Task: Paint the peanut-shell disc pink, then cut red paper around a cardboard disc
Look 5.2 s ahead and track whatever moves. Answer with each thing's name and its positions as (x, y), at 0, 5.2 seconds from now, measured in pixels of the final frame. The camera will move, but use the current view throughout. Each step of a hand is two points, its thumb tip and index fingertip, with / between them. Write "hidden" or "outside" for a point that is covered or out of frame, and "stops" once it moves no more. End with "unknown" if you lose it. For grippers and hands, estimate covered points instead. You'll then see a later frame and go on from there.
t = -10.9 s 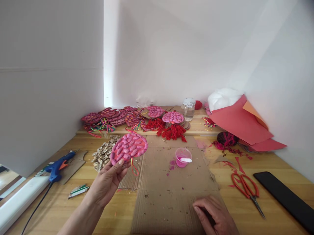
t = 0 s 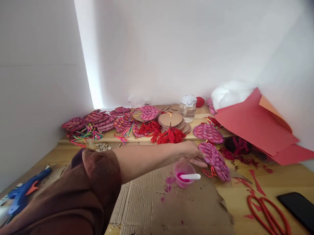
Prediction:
pink peanut-shell disc: (214, 161) (218, 168)
pink peanut-shell disc: (149, 113) (87, 146)
left hand: (207, 159)/(209, 158) (86, 151)/(79, 148)

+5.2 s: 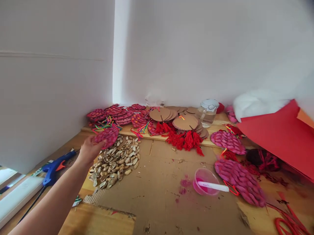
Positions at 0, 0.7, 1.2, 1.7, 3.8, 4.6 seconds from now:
red paper sheet: (285, 145) (285, 145) (285, 145) (285, 145) hidden outside
left hand: (106, 140)/(100, 137) (169, 124)/(154, 116) (164, 117)/(160, 113) (160, 125)/(158, 119) unknown

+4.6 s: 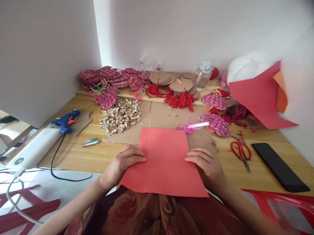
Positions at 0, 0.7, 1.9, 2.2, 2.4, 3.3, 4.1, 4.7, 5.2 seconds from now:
red paper sheet: (164, 161) (165, 145) (166, 143) (166, 144) (166, 143) (167, 143) (166, 143) (165, 142) (169, 132)
left hand: (140, 163)/(148, 160) (145, 151)/(139, 153) (146, 144)/(143, 135) (146, 143)/(142, 135) (146, 142)/(143, 137) (145, 139)/(141, 143) (145, 139)/(141, 137) (146, 140)/(142, 135) (139, 128)/(145, 113)
right hand: (191, 162)/(186, 160) (183, 155)/(187, 160) (183, 149)/(185, 138) (183, 149)/(184, 138) (183, 148)/(185, 138) (184, 148)/(182, 139) (184, 148)/(186, 139) (163, 153)/(158, 145) (179, 135)/(176, 132)

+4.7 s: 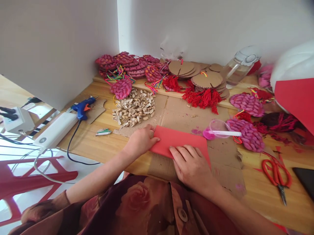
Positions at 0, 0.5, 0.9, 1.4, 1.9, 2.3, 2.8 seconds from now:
red paper sheet: (180, 145) (190, 140) (190, 151) (199, 156) (200, 155) (201, 157) (201, 150)
left hand: (157, 139)/(153, 132) (156, 133)/(162, 111) (175, 129)/(169, 125) (187, 127)/(180, 121) (191, 129)/(183, 121) (195, 126)/(186, 126) (194, 113)/(181, 119)
right hand: (175, 158)/(171, 148) (203, 146)/(198, 139) (207, 142)/(201, 131) (225, 132)/(216, 116) (234, 121)/(223, 120) (236, 115)/(226, 118) (220, 123)/(213, 118)

